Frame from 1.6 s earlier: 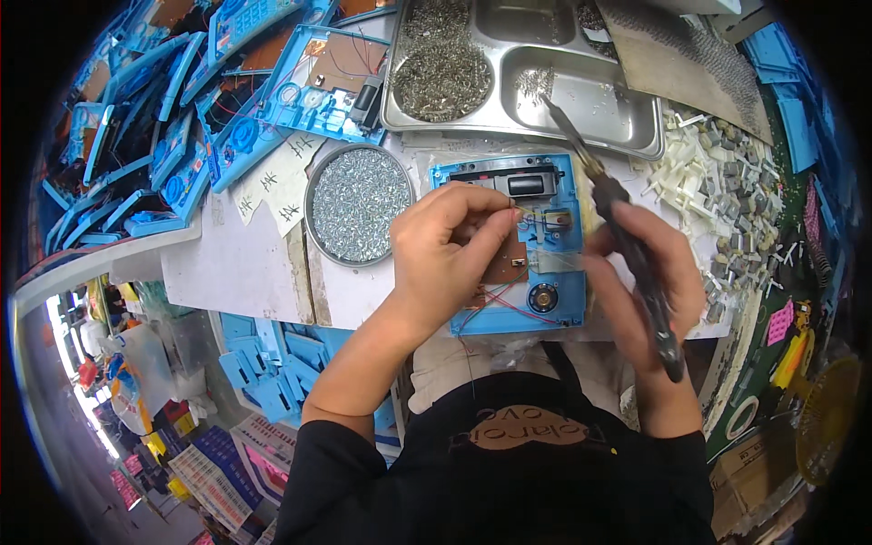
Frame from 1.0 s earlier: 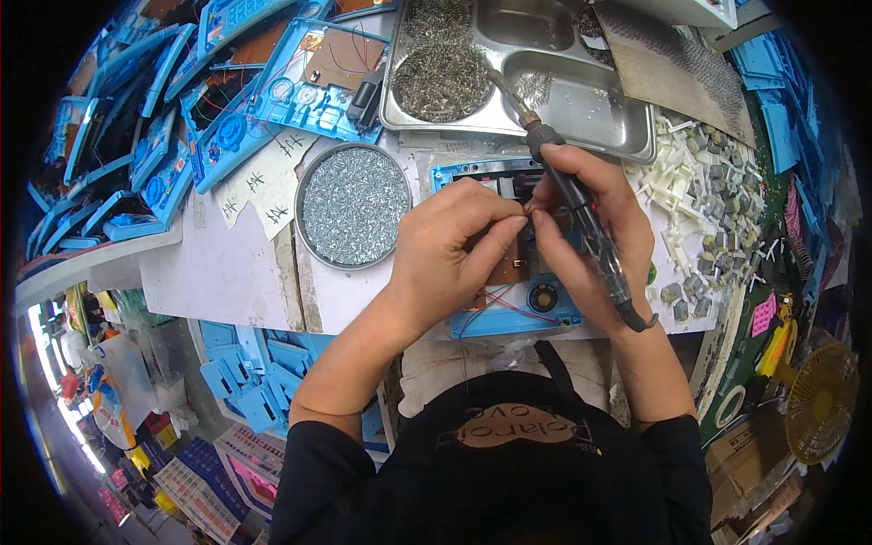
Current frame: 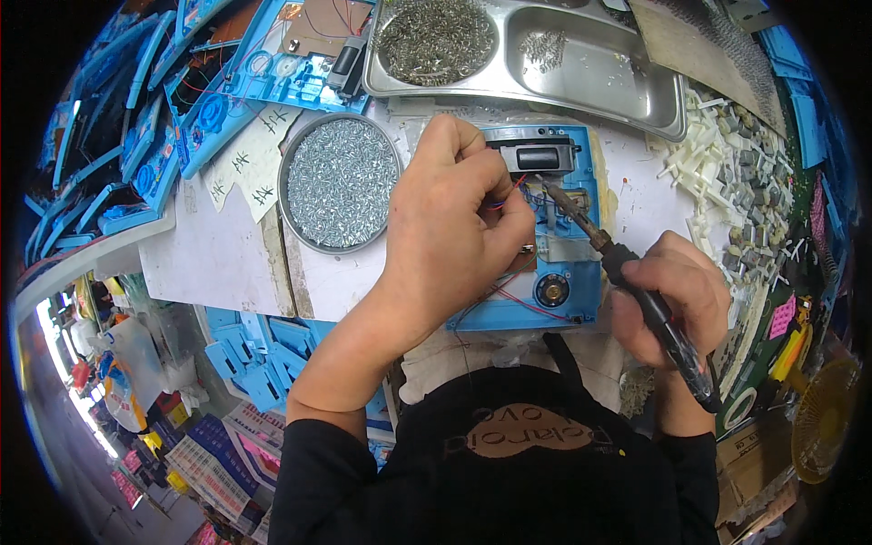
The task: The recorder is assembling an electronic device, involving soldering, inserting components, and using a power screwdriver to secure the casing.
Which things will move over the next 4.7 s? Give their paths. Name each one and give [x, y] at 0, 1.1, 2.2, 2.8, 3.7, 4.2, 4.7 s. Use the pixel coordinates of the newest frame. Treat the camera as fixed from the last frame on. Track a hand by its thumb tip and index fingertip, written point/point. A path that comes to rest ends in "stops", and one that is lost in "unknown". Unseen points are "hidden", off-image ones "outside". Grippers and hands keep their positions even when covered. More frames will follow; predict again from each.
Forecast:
black soldering iron: [631, 277] [623, 270] [623, 259] [624, 258] [658, 280] [694, 263] [653, 220]
left hand: [512, 199]/[495, 198] [508, 196]/[492, 196] [506, 192]/[492, 190] [507, 193]/[489, 192] [503, 189]/[491, 189] [553, 257]/[568, 237] [552, 239]/[555, 230]
right hand: [613, 283]/[631, 260] [601, 277]/[611, 268] [611, 268]/[621, 240] [611, 262]/[617, 237] [640, 287]/[660, 261] [674, 282]/[704, 246] [607, 247]/[645, 184]

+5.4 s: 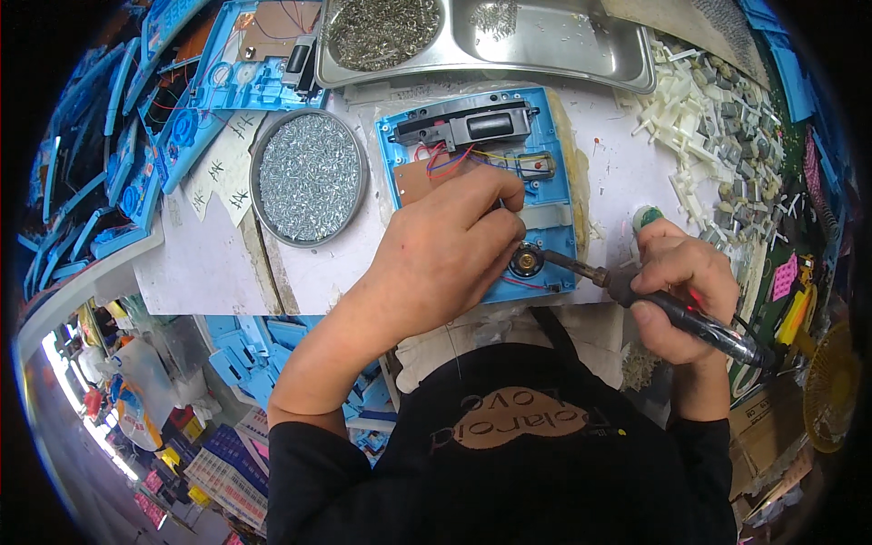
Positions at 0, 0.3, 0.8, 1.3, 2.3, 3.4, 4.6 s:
black soldering iron: [643, 294] [638, 292] [664, 289] [671, 284] [646, 296] [835, 311] hidden
left hand: [497, 246]/[513, 234] [499, 247]/[515, 235] [500, 247]/[513, 232] [505, 248]/[523, 237] [502, 257]/[521, 241] [490, 253]/[500, 240] [480, 250]/[491, 229]
right hand: [631, 303]/[640, 281] [626, 299]/[634, 277] [657, 299]/[667, 275] [664, 296]/[678, 266] [631, 299]/[639, 280] [840, 298]/[838, 308] [539, 268]/[553, 256]

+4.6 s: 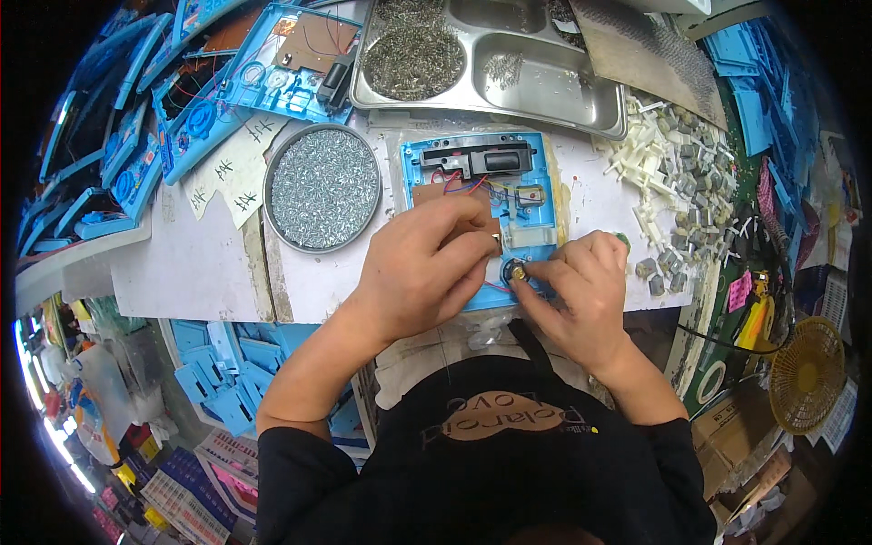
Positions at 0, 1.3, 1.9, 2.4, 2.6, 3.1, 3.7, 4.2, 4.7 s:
blue plastic back cover: hidden hidden hidden hidden hidden [773, 129] [807, 152] [474, 165] [487, 220]
left hand: [477, 265]/[490, 245] [498, 232]/[518, 201] [488, 209]/[499, 181] [493, 195]/[510, 179] [498, 198]/[516, 184] [523, 183]/[518, 177] [539, 185]/[531, 154] [454, 223]/[427, 156] [461, 258]/[411, 171]
right hand: [524, 283]/[537, 271] [547, 196]/[558, 195] [526, 202]/[545, 199] [743, 129]/[756, 116] [746, 124]/[753, 117] [791, 118]/[791, 114] [823, 201]/[835, 197] [576, 238]/[583, 161] [544, 256]/[551, 209]

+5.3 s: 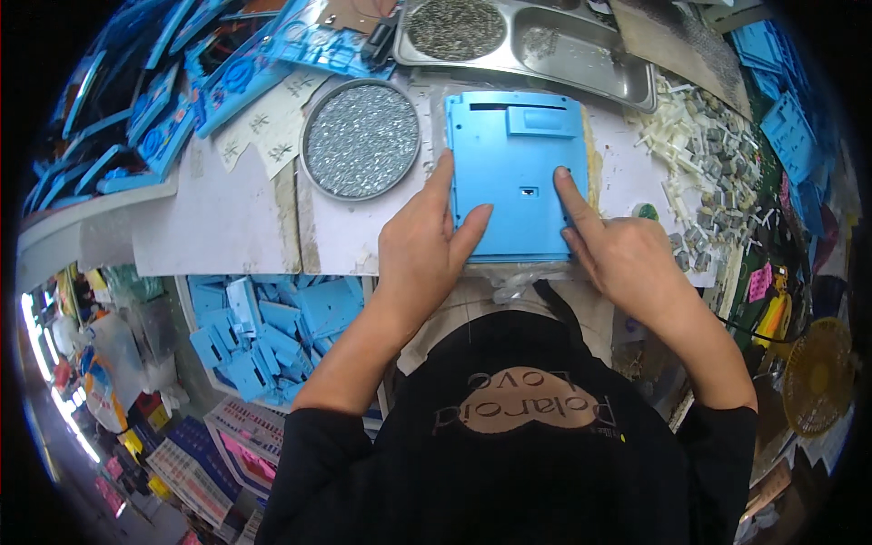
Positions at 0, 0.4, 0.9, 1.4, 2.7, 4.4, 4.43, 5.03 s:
left hand: [480, 219]/[442, 158] [361, 163]/[351, 156] [357, 153]/[347, 156] [355, 149]/[350, 150] [373, 179]/[370, 180] [501, 267]/[493, 267] [499, 267]/[492, 268] [465, 130]/[443, 139]
right hand: [569, 238]/[562, 169] [587, 217]/[583, 183] [390, 129]/[390, 122] [501, 75]/[506, 69] [571, 110]/[565, 95] [515, 263]/[503, 232] [512, 263]/[500, 234] [577, 180]/[581, 163]

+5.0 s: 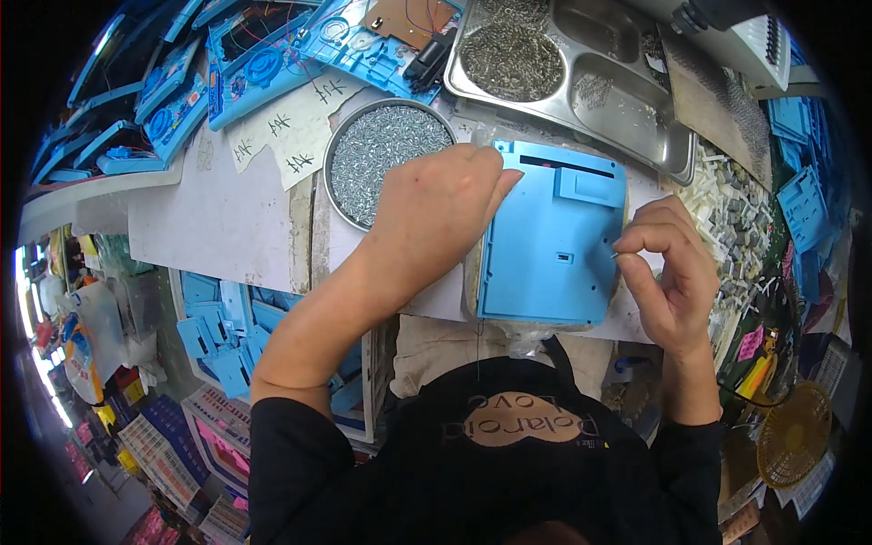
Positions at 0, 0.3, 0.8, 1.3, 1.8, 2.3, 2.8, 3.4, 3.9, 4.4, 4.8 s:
gray power screwdriver: [722, 11] [722, 14] [720, 18] [719, 23] [820, 155] [795, 166] [825, 289] [823, 275] [817, 270] [796, 344] [777, 339]
left hand: [509, 179]/[484, 184] [508, 174]/[480, 177] [423, 160]/[398, 151] [382, 181]/[375, 181] [369, 167]/[353, 173] [448, 149]/[434, 153] [600, 217]/[596, 226] [601, 146]/[590, 139] [602, 153]/[592, 143] [585, 277]/[575, 263] [574, 283]/[567, 269]
right hand: [615, 257]/[623, 243] [610, 285]/[618, 273] [600, 298]/[605, 286] unknown

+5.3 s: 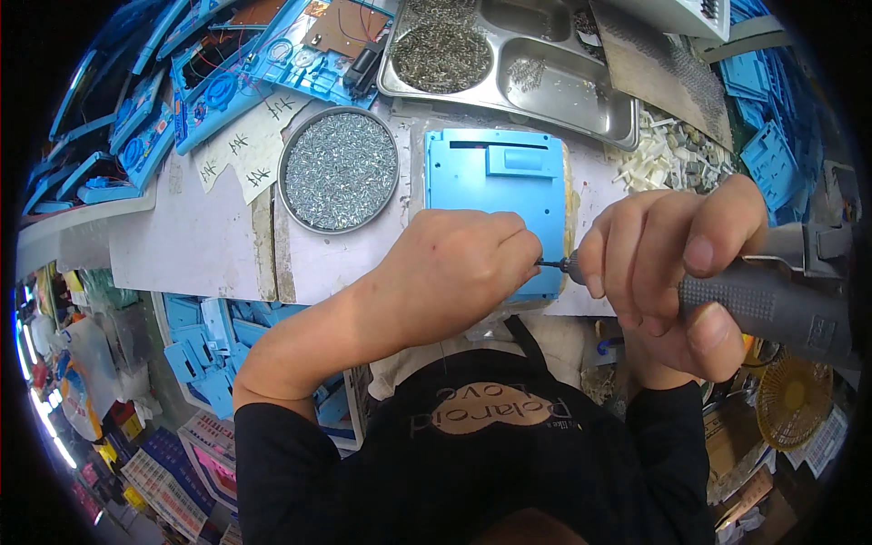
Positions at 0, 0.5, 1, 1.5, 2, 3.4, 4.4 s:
gray power screwdriver: [733, 297] [683, 390] [671, 365] [702, 262] [710, 99] [548, 108] [521, 51]
left hand: [522, 269]/[515, 261] [495, 277]/[482, 268] [499, 276]/[496, 260] [499, 280]/[497, 265] [498, 282]/[491, 269] [458, 245]/[445, 218] [363, 166]/[350, 173]
right hand: [701, 358]/[710, 247] [584, 370]/[609, 344] [564, 353]/[593, 322] [580, 252]/[606, 233] [631, 103]/[639, 100] [574, 167]/[522, 92] [438, 88]/[464, 85]

